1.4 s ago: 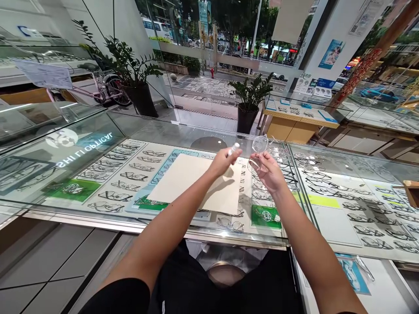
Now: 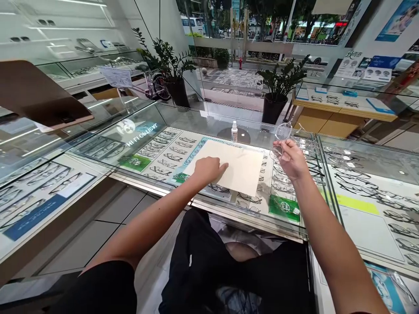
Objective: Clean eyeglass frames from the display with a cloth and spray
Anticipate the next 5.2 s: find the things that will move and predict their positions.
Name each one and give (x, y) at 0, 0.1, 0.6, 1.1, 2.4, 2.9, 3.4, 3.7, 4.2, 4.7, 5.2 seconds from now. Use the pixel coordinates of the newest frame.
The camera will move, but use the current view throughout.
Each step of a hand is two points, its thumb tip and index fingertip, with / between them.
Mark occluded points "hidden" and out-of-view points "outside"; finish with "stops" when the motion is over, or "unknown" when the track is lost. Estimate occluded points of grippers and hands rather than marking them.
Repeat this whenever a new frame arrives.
clear-framed eyeglasses: (282, 140) (282, 140) (280, 141) (276, 142) (271, 143) (269, 146) (268, 145) (269, 145) (267, 150) (266, 150) (268, 148)
beige cleaning cloth: (228, 167) (228, 167) (231, 166) (233, 152) (268, 138) (268, 141) (262, 143) (267, 141) (266, 143) (266, 142) (268, 139)
left hand: (226, 163)/(217, 169) (229, 163)/(219, 167) (229, 162)/(221, 167) (238, 132)/(230, 140) (270, 137)/(257, 127) (271, 136)/(271, 144) (273, 138)/(265, 140) (273, 139)/(272, 141) (271, 138)/(268, 143) (273, 144)/(269, 143) (274, 143)/(269, 140)
right hand: (280, 143)/(284, 146) (280, 144)/(283, 146) (279, 144)/(282, 147) (276, 145)/(277, 148) (269, 147)/(267, 151) (269, 148)/(267, 152) (269, 147)/(268, 151) (269, 148)/(267, 151) (265, 152)/(262, 148) (267, 151)/(263, 152) (268, 149)/(266, 149)

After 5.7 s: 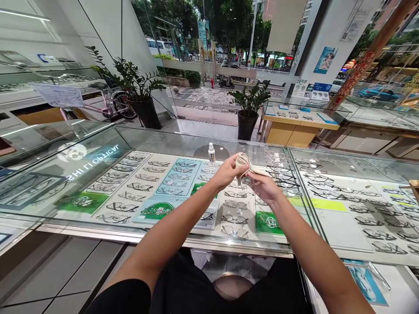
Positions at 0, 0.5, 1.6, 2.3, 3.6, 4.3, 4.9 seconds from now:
clear-framed eyeglasses: (246, 170) (254, 163) (244, 155) (252, 158) (251, 160) stops
beige cleaning cloth: (244, 165) (240, 165) (241, 177) (244, 179) (246, 184) (244, 181) (243, 186)
left hand: (251, 166)/(247, 164) (233, 143)/(238, 154) (247, 166)/(247, 167) (250, 161)/(246, 165) (255, 177)/(252, 176) (256, 170)/(249, 175) (254, 170)/(249, 176)
right hand: (248, 172)/(246, 172) (260, 164)/(257, 166) (255, 159)/(256, 161) (254, 160)/(254, 162) (254, 162)/(256, 166) stops

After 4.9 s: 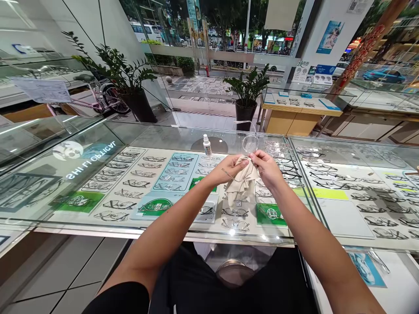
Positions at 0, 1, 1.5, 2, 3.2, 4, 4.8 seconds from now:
clear-framed eyeglasses: (248, 154) (239, 152) (239, 156) (265, 146) (256, 151) (251, 152) (253, 151)
beige cleaning cloth: (241, 181) (236, 179) (230, 183) (234, 167) (241, 173) stops
left hand: (253, 163)/(248, 169) (247, 157)/(242, 164) (246, 161)/(239, 169) (238, 147)/(239, 158) (247, 162)/(247, 173) (253, 166)/(253, 168) (251, 157)/(249, 164)
right hand: (249, 156)/(253, 159) (250, 155)/(248, 156) (248, 159)/(243, 159) (263, 149)/(260, 150) (257, 155)/(260, 157) (253, 153)/(254, 156) (255, 152)/(254, 153)

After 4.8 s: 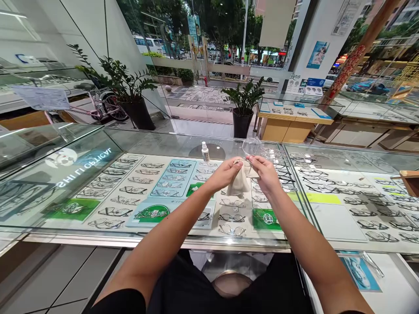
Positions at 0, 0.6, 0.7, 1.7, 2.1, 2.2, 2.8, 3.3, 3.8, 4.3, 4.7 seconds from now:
clear-framed eyeglasses: (247, 157) (250, 154) (250, 153) (246, 157) (245, 158) (246, 157) (250, 157) (256, 153) (226, 180) (219, 191) (228, 173)
beige cleaning cloth: (238, 180) (241, 178) (241, 177) (239, 181) (238, 182) (237, 182) (241, 181) (232, 176) (210, 184) (208, 191) (219, 180)
left hand: (246, 163)/(244, 169) (252, 165)/(250, 165) (254, 169)/(251, 164) (246, 166)/(245, 168) (243, 162)/(241, 169) (244, 164)/(244, 169) (245, 164)/(244, 169) (233, 156)/(235, 163) (223, 164)/(223, 175) (223, 177)/(225, 185) (228, 166)/(228, 170)
right hand: (249, 158)/(248, 159) (253, 156)/(250, 157) (252, 156)/(251, 157) (248, 159)/(248, 161) (245, 161)/(244, 162) (247, 160)/(246, 161) (249, 159)/(248, 160) (255, 157)/(254, 158) (232, 184)/(227, 184) (225, 193)/(223, 194) (234, 174)/(235, 178)

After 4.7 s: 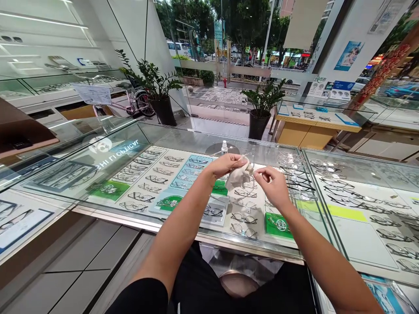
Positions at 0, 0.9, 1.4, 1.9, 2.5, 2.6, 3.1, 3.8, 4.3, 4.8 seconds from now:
clear-framed eyeglasses: (249, 172) (254, 172) (254, 172) (254, 173) (260, 172) (265, 171) (284, 154) (287, 155) (276, 158) (260, 159)
beige cleaning cloth: (239, 178) (248, 172) (247, 174) (247, 172) (245, 171) (243, 168) (245, 162) (239, 175) stops
left hand: (249, 165)/(248, 169) (255, 161)/(252, 157) (258, 168)/(255, 168) (256, 160)/(255, 164) (250, 151)/(242, 164) (248, 150)/(241, 163) (246, 159)/(245, 161) (265, 171)/(267, 168) (259, 162)/(261, 162) (243, 146)/(241, 147)
right hand: (255, 174)/(255, 178) (255, 172)/(254, 174) (256, 172)/(255, 175) (256, 174)/(256, 176) (259, 171)/(259, 172) (265, 167)/(264, 169) (287, 153)/(286, 156) (288, 153)/(288, 153) (288, 154)/(282, 153) (286, 156)/(274, 162)

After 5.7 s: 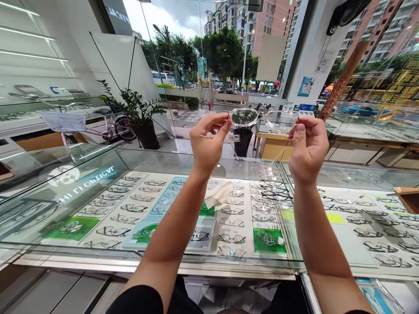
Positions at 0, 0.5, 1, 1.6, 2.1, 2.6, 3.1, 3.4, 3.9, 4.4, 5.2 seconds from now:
clear-framed eyeglasses: (263, 120) (258, 125) (257, 129) (251, 130) (255, 131) (257, 132) (257, 131) (253, 131) (251, 130) (251, 130) (256, 132)
left hand: (232, 124)/(231, 120) (225, 127)/(228, 122) (227, 130)/(227, 125) (226, 129)/(226, 126) (229, 131)/(230, 128) (231, 132)/(234, 129) (231, 132)/(234, 129) (228, 130)/(229, 128) (227, 130)/(228, 128) (227, 131)/(227, 127) (230, 133)/(232, 130)
right hand: (299, 126)/(293, 123) (289, 132)/(286, 127) (285, 132)/(283, 130) (279, 135)/(275, 132) stops

